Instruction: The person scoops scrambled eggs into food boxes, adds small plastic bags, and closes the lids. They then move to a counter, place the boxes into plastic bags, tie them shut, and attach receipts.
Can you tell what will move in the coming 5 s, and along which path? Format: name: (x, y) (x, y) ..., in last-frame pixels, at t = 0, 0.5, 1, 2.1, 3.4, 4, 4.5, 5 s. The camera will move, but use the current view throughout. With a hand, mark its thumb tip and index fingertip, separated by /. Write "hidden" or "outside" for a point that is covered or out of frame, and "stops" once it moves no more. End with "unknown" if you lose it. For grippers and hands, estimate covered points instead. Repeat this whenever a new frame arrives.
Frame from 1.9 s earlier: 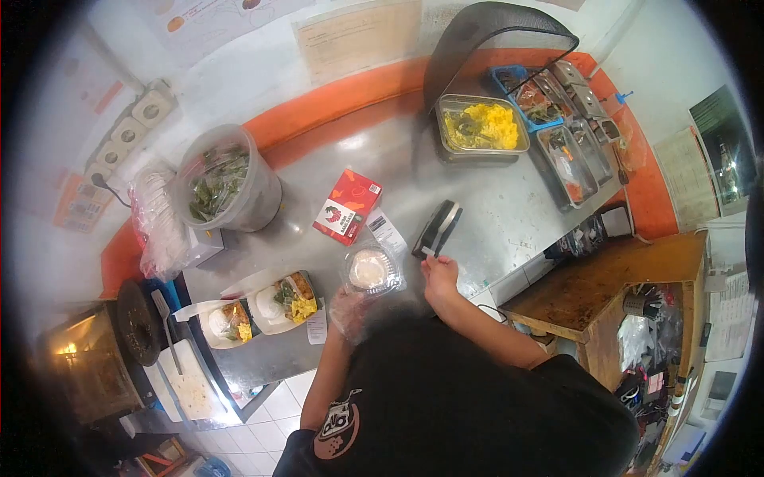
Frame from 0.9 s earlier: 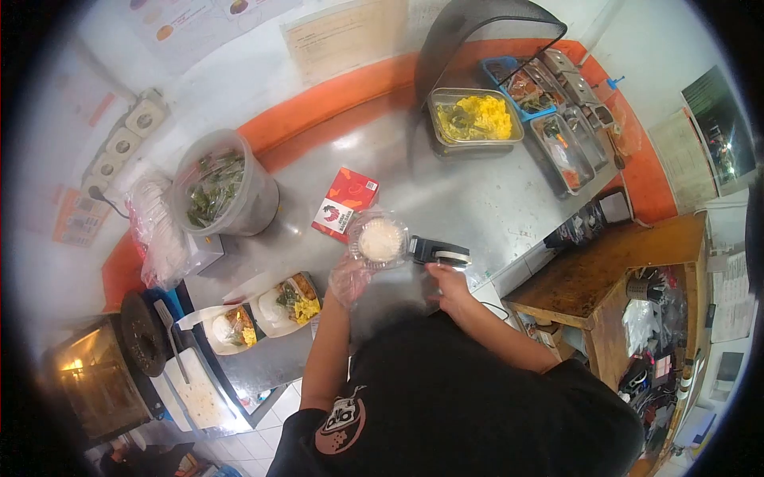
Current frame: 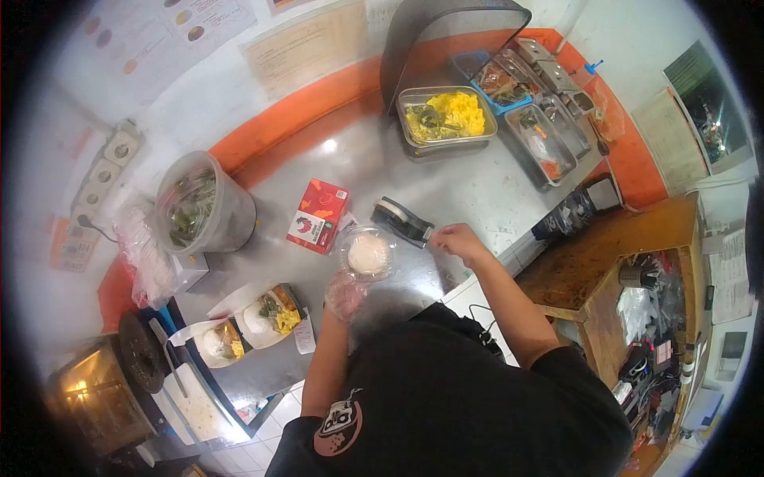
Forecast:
clear plastic container of rice: (368, 253) (364, 247) (357, 219) (343, 218) (344, 216) (333, 214) stops
left hand: (351, 278)/(360, 246) (351, 271)/(357, 244) (351, 244)/(353, 227) (340, 244)/(344, 225) (339, 243)/(347, 225) (334, 243)/(337, 220) stops
right hand: (432, 234)/(433, 242) (430, 237)/(429, 242) (376, 241)/(375, 251) (375, 246)/(375, 250) (371, 239)/(372, 238) (372, 245)/(371, 245) (363, 232)/(367, 235) (363, 228)/(371, 230)

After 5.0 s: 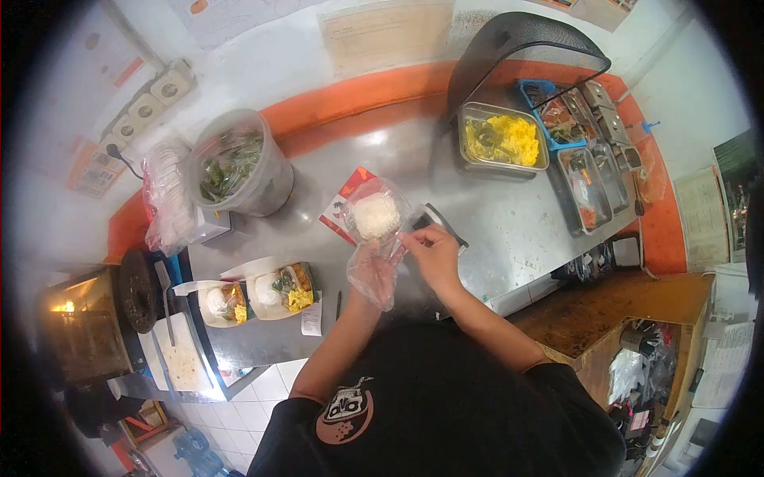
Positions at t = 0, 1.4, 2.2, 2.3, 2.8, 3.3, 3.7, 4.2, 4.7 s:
clear plastic container of rice: (376, 215) (345, 196) stops
white paper receipt: hidden (389, 236) (371, 219) stops
red cardboard food box: (279, 289) (279, 289) (279, 289) (279, 289) (283, 290) (306, 279) (305, 282) (311, 281) (312, 285)
left hand: (377, 242)/(380, 223) (342, 215)/(346, 210) (346, 214)/(352, 217) (348, 235)/(350, 237) (234, 289)/(224, 271) (280, 314)/(271, 307) (266, 294)/(263, 296) (274, 301)/(270, 306) (288, 317)/(274, 295)
right hand: (404, 237)/(410, 241) (394, 239)/(399, 234) (378, 218)/(389, 210) (379, 223)/(388, 215) (304, 262)/(303, 257) (334, 278)/(335, 269) (317, 273)/(331, 270) (324, 282)/(335, 277) (325, 306)/(315, 272)

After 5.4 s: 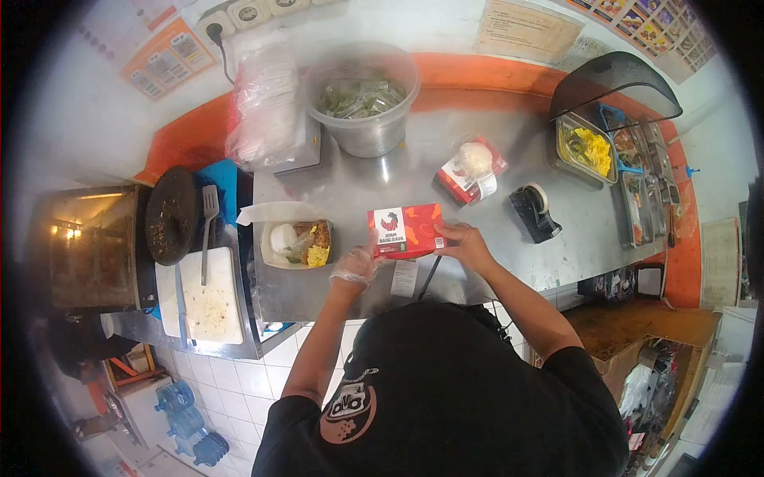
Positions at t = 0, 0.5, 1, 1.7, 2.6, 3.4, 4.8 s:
black tape dispenser: (535, 212) (535, 212) (535, 212) (545, 225) (546, 241) stops
red cardboard food box: (296, 242) (296, 242) (296, 242) (296, 242) (296, 242) (296, 242) (307, 260)
left hand: (383, 259)/(372, 230) (386, 271)/(382, 250) (417, 254)/(423, 214) (417, 253)/(424, 213) (420, 249)/(413, 208) (413, 252)/(409, 205) (295, 285)/(290, 286)
right hand: (438, 254)/(435, 224) (440, 258)/(436, 238) (517, 222)/(516, 213) (556, 245)/(559, 245) (429, 238)/(434, 235) (429, 244)/(442, 238) (333, 240)/(335, 234)

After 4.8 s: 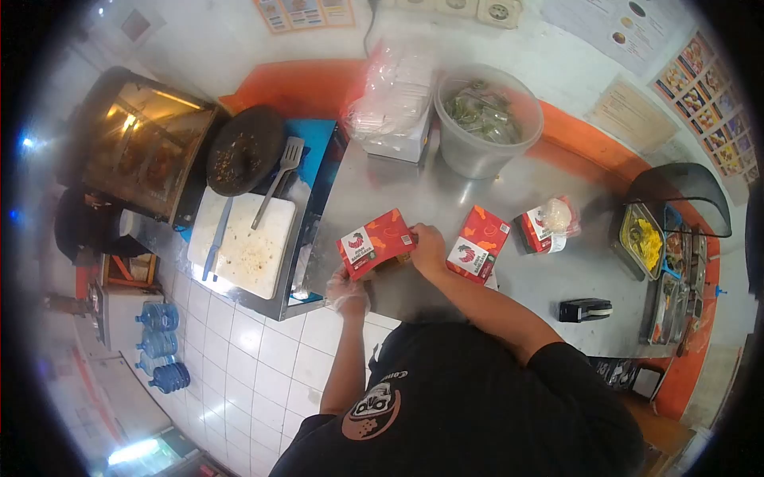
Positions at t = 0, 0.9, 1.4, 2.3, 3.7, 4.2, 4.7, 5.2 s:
black tape dispenser: (585, 310) (585, 310) (585, 310) (585, 310) (587, 263) stops
red cardboard food box: (376, 247) (383, 253) (385, 250) (392, 247) (389, 246) (395, 247) (420, 237) (435, 247)
left hand: (360, 267)/(354, 266) (363, 279)/(348, 252) (366, 281)/(355, 252) (394, 277)/(388, 233) (392, 276)/(387, 231) (401, 278)/(393, 229) (427, 272)/(397, 222) (451, 273)/(414, 227)
right hand: (411, 239)/(415, 234) (412, 263)/(410, 229) (414, 267)/(408, 234) (515, 281)/(525, 272) (588, 285)/(595, 289) (568, 298)/(566, 299) (451, 262)/(455, 254) (451, 264)/(472, 263)

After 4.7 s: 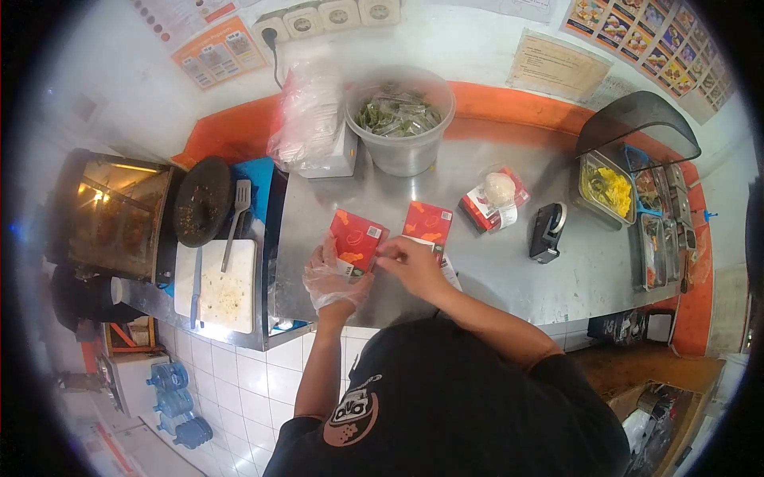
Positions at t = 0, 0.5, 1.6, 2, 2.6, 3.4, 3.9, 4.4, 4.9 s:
red cardboard food box: (355, 244) (372, 250) (364, 249) (419, 223) (425, 232) stops
white paper receipt: (450, 275) (450, 275) (450, 239) (437, 255) hidden hidden (446, 255) stops
black mesh food cover: (637, 125) (637, 125) (637, 125) (637, 125) (637, 125) (637, 125) (637, 125) (641, 133) (605, 205)
left hand: (367, 275)/(326, 235) (386, 271)/(343, 236) (381, 270)/(341, 232) (432, 243)/(393, 200) (424, 291)/(451, 260) (394, 309)/(426, 284) (406, 290)/(404, 253) (431, 279)/(424, 252) (435, 243)/(426, 220)
right hand: (382, 261)/(386, 252) (386, 262)/(407, 257) (450, 244)/(455, 241) (437, 245)/(442, 244) (458, 263)/(452, 248) (448, 274)/(446, 272) (479, 164)/(477, 172) (664, 134)/(671, 130) (660, 246)/(660, 246)

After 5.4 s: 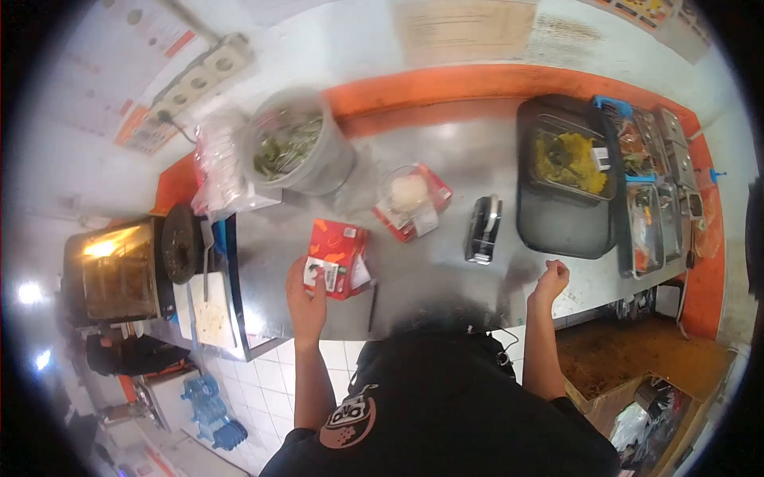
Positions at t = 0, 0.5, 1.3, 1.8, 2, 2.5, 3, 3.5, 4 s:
red cardboard food box: (359, 265) (387, 322) (435, 413) hidden hidden hidden hidden hidden hidden
red cardboard food box: (333, 258) (335, 257) (480, 403) outside outside (585, 472) stops
left hand: (321, 279)/(305, 258) (318, 266)/(328, 259) (456, 419)/(473, 408) outside/(537, 470) outside/(553, 471) (608, 454)/(611, 450) (631, 418)/(630, 415) (627, 427)/(631, 423) (631, 434)/(630, 431)
right hand: (549, 257)/(550, 255) (328, 270)/(346, 261) (459, 429)/(515, 420) outside outside outside/(578, 474) outside outside (628, 442)/(624, 439)

